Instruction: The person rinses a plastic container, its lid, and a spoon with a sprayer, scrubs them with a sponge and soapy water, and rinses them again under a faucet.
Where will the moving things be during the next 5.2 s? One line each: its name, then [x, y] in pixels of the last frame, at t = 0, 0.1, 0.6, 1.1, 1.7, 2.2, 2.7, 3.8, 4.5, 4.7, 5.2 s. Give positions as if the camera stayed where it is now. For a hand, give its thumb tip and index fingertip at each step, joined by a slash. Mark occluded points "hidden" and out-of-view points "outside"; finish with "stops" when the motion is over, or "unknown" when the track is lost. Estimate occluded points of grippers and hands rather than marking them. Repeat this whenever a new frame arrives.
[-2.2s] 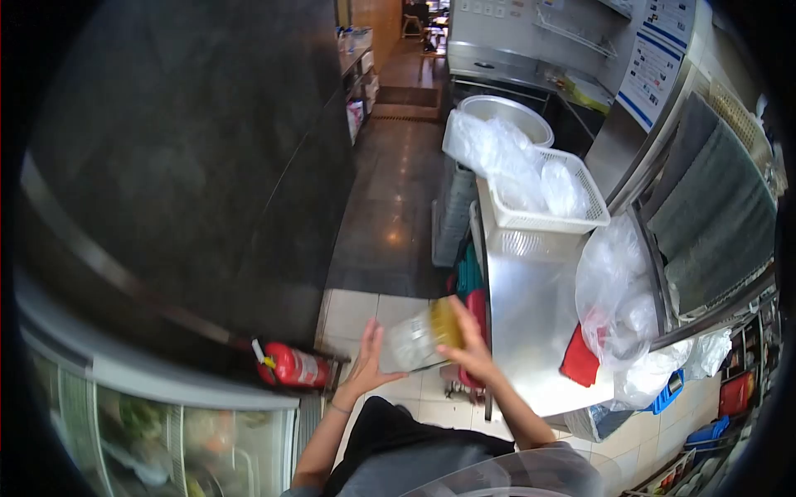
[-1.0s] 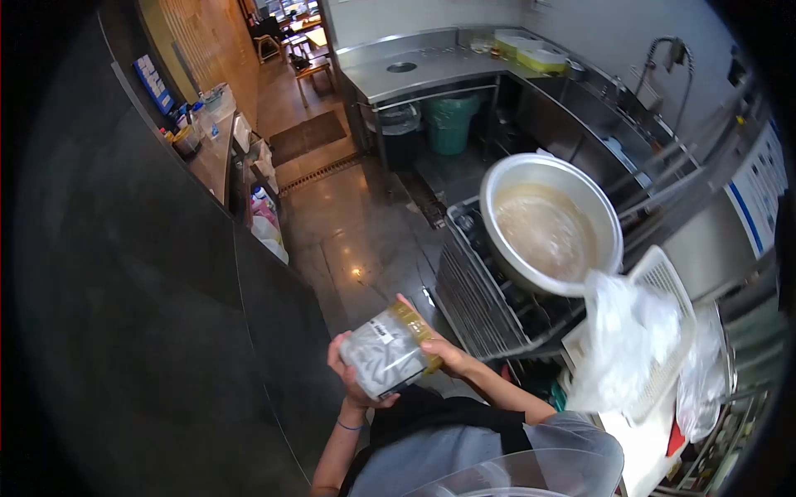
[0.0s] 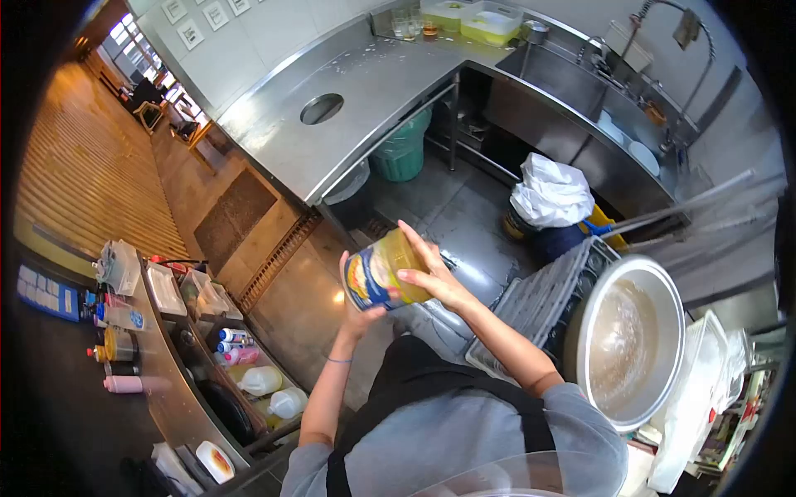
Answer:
clear plastic container: [378, 273] [357, 231] [418, 143] [423, 74] [489, 43] [560, 57] [551, 59] stops
yellow round lid: [407, 265] [386, 224] [508, 129] [462, 76] [450, 55] stops
white plastic spoon: hidden hidden [413, 147] [427, 79] [488, 47] [559, 58] [548, 56] stops
sprayer with metal hose: [672, 134] [672, 134] [672, 134] [672, 134] [672, 134] [672, 134] [674, 130] [673, 101] [674, 116] [676, 112] [676, 106]
left hand: [387, 310]/[351, 254] [355, 253]/[356, 218] [390, 128]/[419, 129] [414, 71]/[429, 71] [482, 38]/[490, 45] [552, 44]/[556, 61] [545, 46]/[549, 63] stops
right hand: [401, 279]/[405, 226] [377, 248]/[378, 188] [530, 113]/[510, 107] [485, 60]/[478, 59] [517, 27]/[510, 28] [608, 72]/[617, 79] [682, 127]/[685, 130] [683, 97]/[686, 102] [686, 113]/[689, 115] [685, 109]/[687, 111] [690, 103]/[692, 106]

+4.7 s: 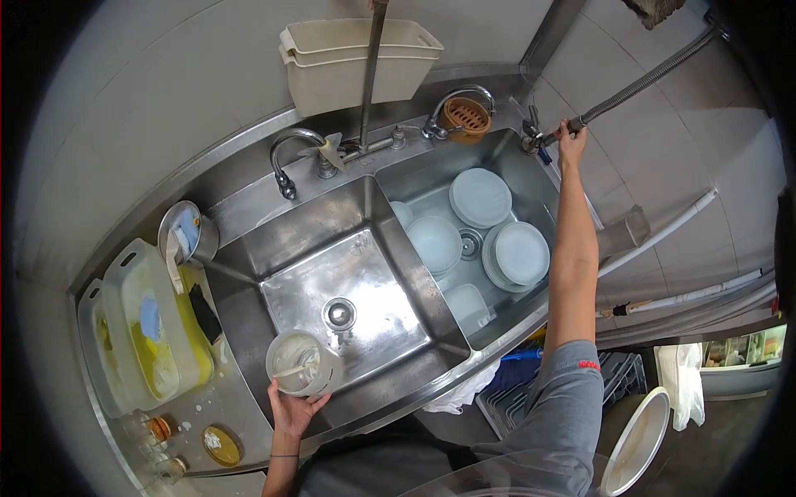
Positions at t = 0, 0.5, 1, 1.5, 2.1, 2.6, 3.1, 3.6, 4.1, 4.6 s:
clear plastic container: [303, 365] [307, 354] [313, 351] [327, 338] [344, 320] [338, 319] [340, 327] [361, 322] [356, 320] [352, 318]
white plastic spoon: [294, 370] [297, 359] [304, 354] [319, 342] [342, 321] [338, 321] hidden hidden hidden [349, 308]
sprayer with metal hose: [545, 139] [543, 128] [554, 146] [460, 255] [432, 289] [410, 288] [413, 294] [396, 299] [395, 298] [401, 302]
left hand: [273, 379]/[301, 366] [274, 367]/[303, 356] [282, 362]/[310, 352] [297, 350]/[320, 340] [321, 327]/[336, 327] [328, 325]/[332, 324] [334, 331]/[334, 331] [359, 321]/[352, 321] [355, 322]/[347, 325] [354, 322]/[331, 331]
right hand: [562, 121]/[568, 121] [571, 103]/[577, 106] [568, 108]/[578, 110] [515, 182]/[517, 183] [470, 247]/[475, 239] [432, 264]/[426, 248] [476, 265]/[445, 257] [454, 269]/[425, 265] [445, 268]/[420, 265] [446, 272]/[422, 271]

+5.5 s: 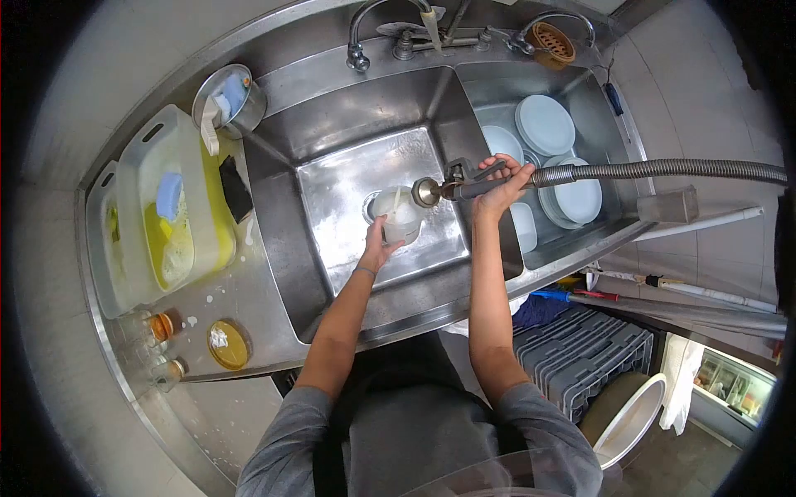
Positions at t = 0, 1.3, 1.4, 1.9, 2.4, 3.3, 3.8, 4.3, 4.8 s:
clear plastic container: [397, 215] [400, 214] [400, 215] [396, 213] [395, 210] [396, 215] [395, 216] [387, 221] [366, 227]
sprayer with metal hose: [461, 188] [450, 201] [450, 202] [448, 207] [449, 210] [447, 212] [448, 215] [460, 206] [477, 207]
left hand: [386, 216]/[386, 217] [383, 221]/[391, 216] [382, 221]/[392, 215] [381, 222]/[379, 205] [382, 221]/[371, 196] [388, 224]/[372, 204] [385, 224]/[368, 204] [376, 228]/[361, 216] [359, 238]/[349, 229]
right hand: [535, 168]/[501, 157] [527, 170]/[486, 162] [526, 169]/[484, 162] [522, 168]/[481, 164] [519, 166]/[479, 165] [518, 170]/[476, 169] [510, 172]/[475, 173] [518, 175]/[485, 167] [535, 189]/[504, 176]

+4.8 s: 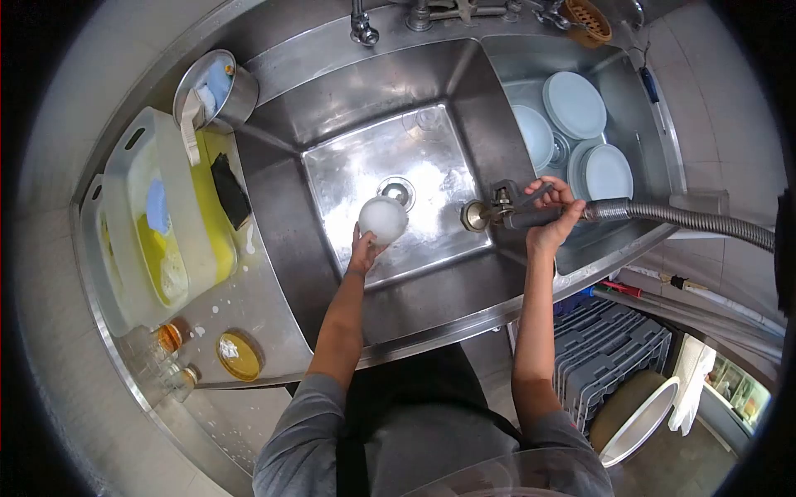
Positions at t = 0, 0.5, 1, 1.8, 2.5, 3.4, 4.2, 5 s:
clear plastic container: [382, 220] [382, 218] [387, 219] [418, 231] [435, 225] [408, 218] stops
sprayer with metal hose: [515, 216] [508, 212] [509, 212] [507, 212] [505, 209] [493, 217] [477, 216] [478, 218]
left hand: [374, 233]/[362, 221] [390, 238]/[386, 223] [394, 243]/[395, 239] [420, 241]/[417, 235] [426, 230]/[429, 223] [415, 232]/[415, 221] [423, 209]/[424, 215] [429, 229]/[428, 229]
right hand: [585, 202]/[547, 179] [583, 201]/[542, 176] [583, 200]/[543, 175] [584, 200]/[542, 175] [583, 196]/[541, 173] [581, 205]/[534, 182] [562, 197]/[517, 179] [560, 199]/[515, 180]

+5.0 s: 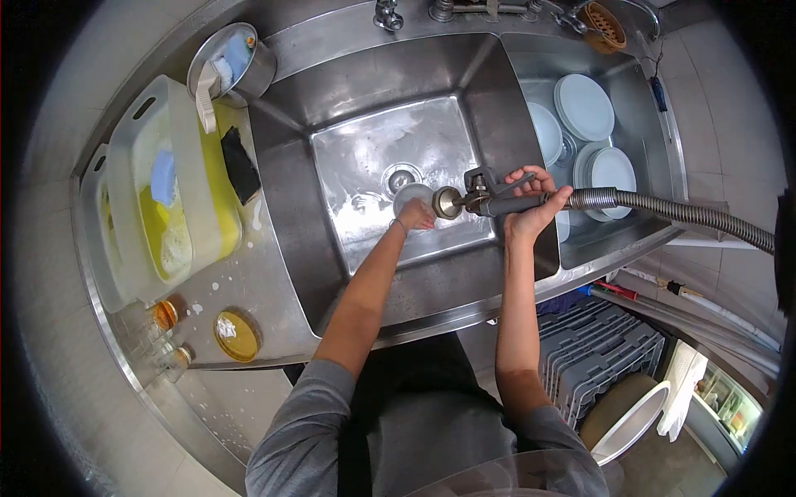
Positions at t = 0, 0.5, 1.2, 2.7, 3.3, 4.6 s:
left hand: [434, 217]/[433, 217] [407, 210]/[404, 210] [410, 209]/[412, 211] [413, 215]/[415, 215] stops
right hand: [571, 191]/[528, 170] [565, 197]/[525, 177] [554, 191]/[517, 173] unknown

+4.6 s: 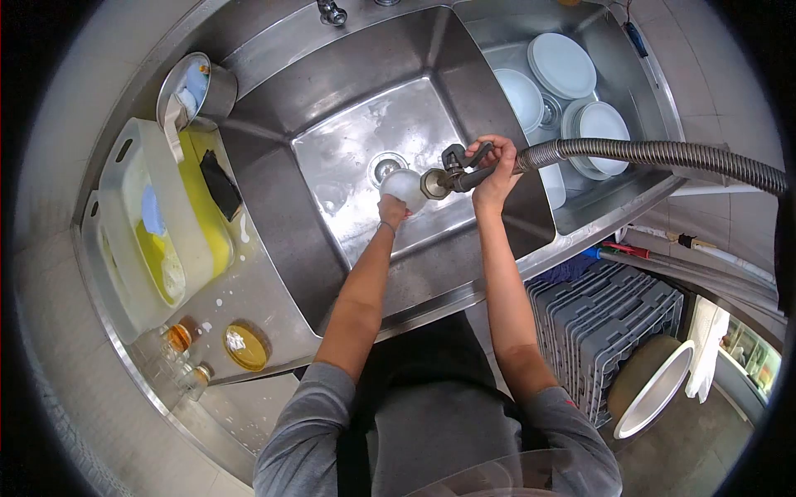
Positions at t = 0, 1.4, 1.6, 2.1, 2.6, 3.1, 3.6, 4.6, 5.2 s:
clear plastic container: [403, 193] [402, 192] [391, 191] [357, 209] [355, 203] [414, 186] [408, 182] [428, 199] [423, 206]
white plastic spoon: hidden hidden [338, 237] [316, 192] [324, 166] hidden hidden hidden hidden
sprayer with metal hose: [463, 180] [490, 181] [497, 176] [498, 179] [499, 177] [492, 175] [483, 182] [477, 177] [484, 170]
left hand: [402, 203]/[403, 204] [386, 201]/[378, 183] [373, 190]/[367, 181] [361, 186]/[354, 183] [367, 180]/[360, 184] [395, 192]/[385, 173] [397, 193]/[385, 174] [404, 203]/[406, 197] [403, 204]/[396, 196]
right hand: [511, 146]/[484, 141] [540, 153]/[513, 143] [548, 151]/[517, 138] [538, 150]/[517, 142] [544, 148]/[517, 137] [565, 147]/[521, 135] [540, 148]/[505, 142] [531, 141]/[500, 136] [532, 131]/[505, 129]

